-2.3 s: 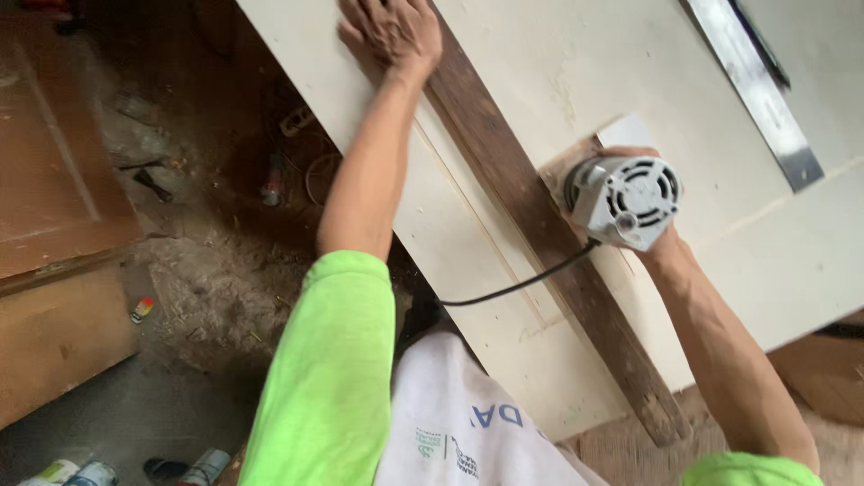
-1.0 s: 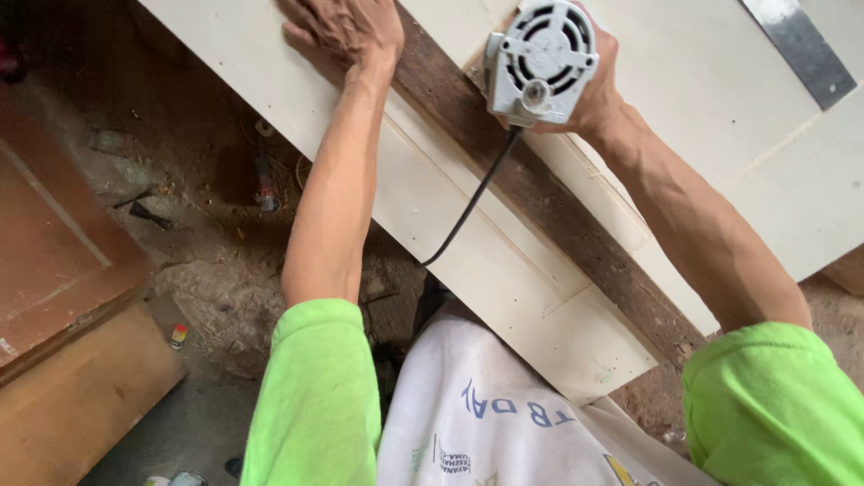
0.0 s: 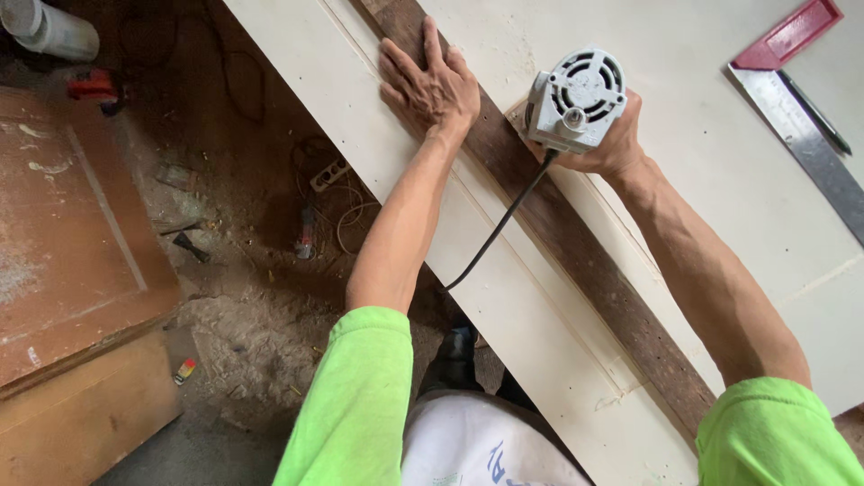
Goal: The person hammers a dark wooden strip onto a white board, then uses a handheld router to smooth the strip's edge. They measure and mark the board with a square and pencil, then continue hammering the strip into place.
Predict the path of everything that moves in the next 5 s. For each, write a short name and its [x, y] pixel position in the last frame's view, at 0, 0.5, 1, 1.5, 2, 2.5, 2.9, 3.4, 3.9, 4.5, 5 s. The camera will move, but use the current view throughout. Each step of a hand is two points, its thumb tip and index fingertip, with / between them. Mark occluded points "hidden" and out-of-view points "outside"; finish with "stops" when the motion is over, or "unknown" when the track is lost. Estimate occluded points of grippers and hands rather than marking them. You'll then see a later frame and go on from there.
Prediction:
gray handheld router: [575, 103] [559, 75] [527, 44] [524, 39] [526, 31] outside outside outside outside outside outside
left hand: [453, 49]/[426, 19] [455, 49]/[431, 19] [447, 48]/[430, 15] outside outside outside outside outside outside outside outside
right hand: [526, 136]/[546, 107] [508, 109]/[532, 76] [493, 88]/[518, 30] [488, 78]/[505, 26] [480, 72]/[500, 35] [440, 23]/outside outside outside outside outside outside

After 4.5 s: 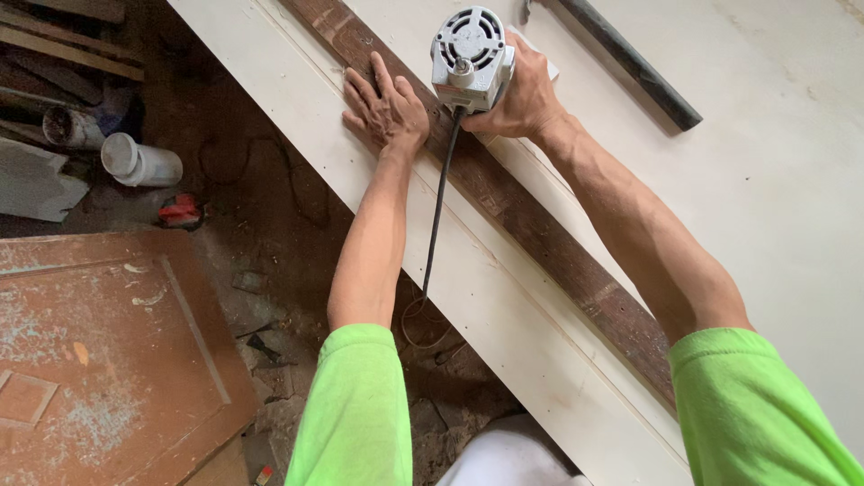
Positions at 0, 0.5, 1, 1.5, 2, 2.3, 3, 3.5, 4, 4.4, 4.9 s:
gray handheld router: [473, 61] [458, 53] [428, 26] [408, 6] outside outside outside outside outside outside outside
left hand: [398, 76]/[373, 52] [383, 58]/[358, 33] [370, 43]/[344, 18] [353, 23]/outside [336, 2]/outside outside outside outside outside outside outside
right hand: [461, 116]/[471, 40] [451, 105]/[461, 28] [424, 79]/[431, 6] [406, 59]/outside [377, 28]/outside [364, 13]/outside outside outside outside outside outside

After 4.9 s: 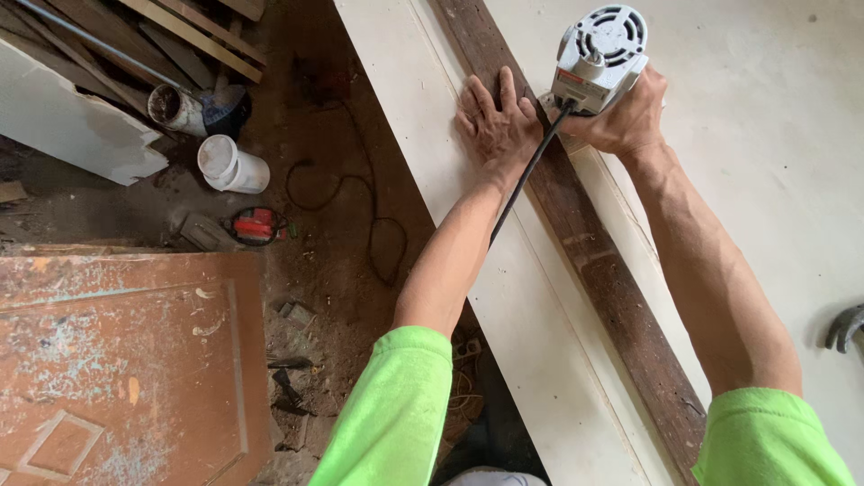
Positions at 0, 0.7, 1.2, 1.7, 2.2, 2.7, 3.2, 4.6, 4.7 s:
gray handheld router: [598, 62] [577, 55] [561, 21] [542, 3] outside outside outside outside outside
left hand: [526, 102]/[503, 68] [499, 69]/[487, 38] [485, 35]/[470, 5] [470, 9]/outside outside outside outside outside outside
right hand: [553, 107]/[581, 67] [553, 92]/[581, 39] [533, 68]/[565, 0] [518, 47]/outside [499, 10]/outside outside outside outside outside

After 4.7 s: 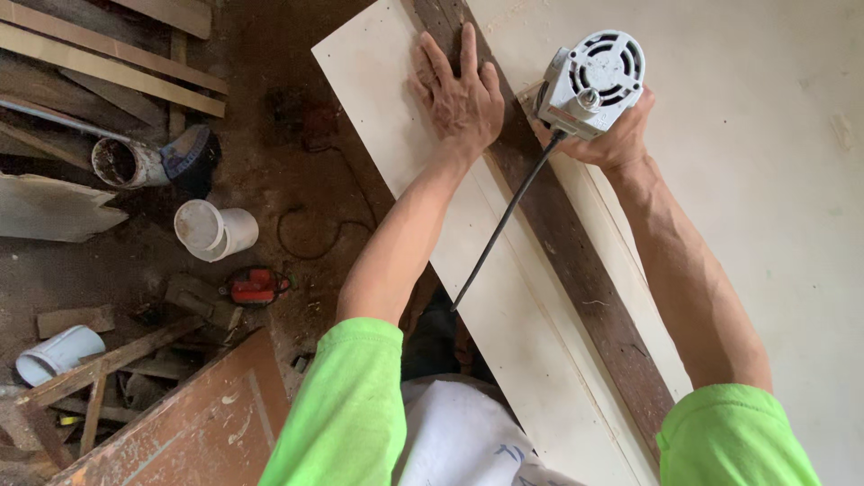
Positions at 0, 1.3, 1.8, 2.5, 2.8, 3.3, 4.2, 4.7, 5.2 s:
gray handheld router: [590, 86] [564, 32] [625, 150] [551, 1] outside [588, 58] outside outside [557, 18]
right hand: [536, 114]/[567, 82] [536, 57]/[563, 9] [560, 163]/[595, 114] [506, 52]/outside [494, 25]/outside [546, 102]/[559, 70] [502, 37]/outside [498, 31]/outside [519, 64]/[546, 20]

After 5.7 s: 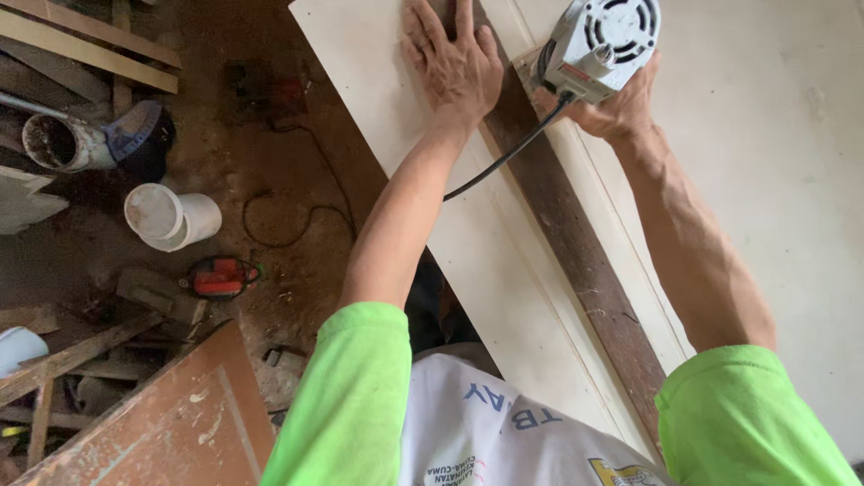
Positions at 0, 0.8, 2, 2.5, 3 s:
gray handheld router: [599, 50] hidden hidden hidden [718, 410]
left hand: [481, 31]/outside [546, 181]/[517, 149] [604, 310]/[595, 281] [653, 397]/[628, 342] [672, 452]/[647, 381]

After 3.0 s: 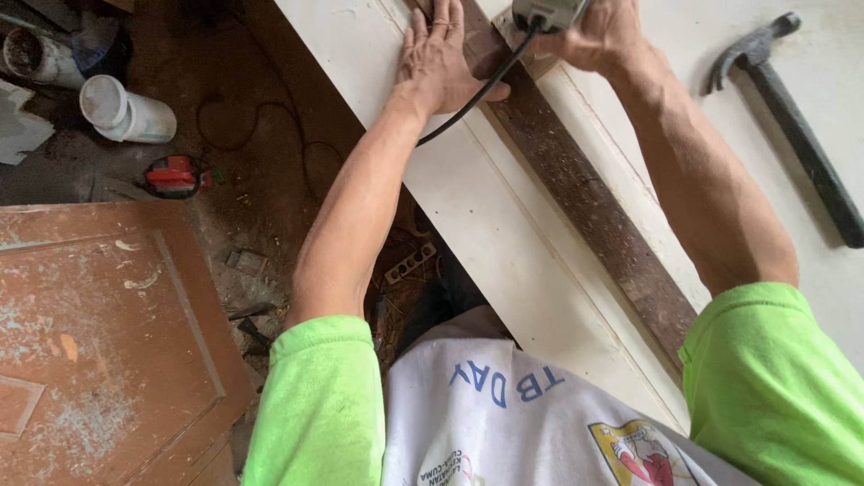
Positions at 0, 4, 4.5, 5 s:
left hand: [507, 94]/outside outside/[778, 440] outside outside

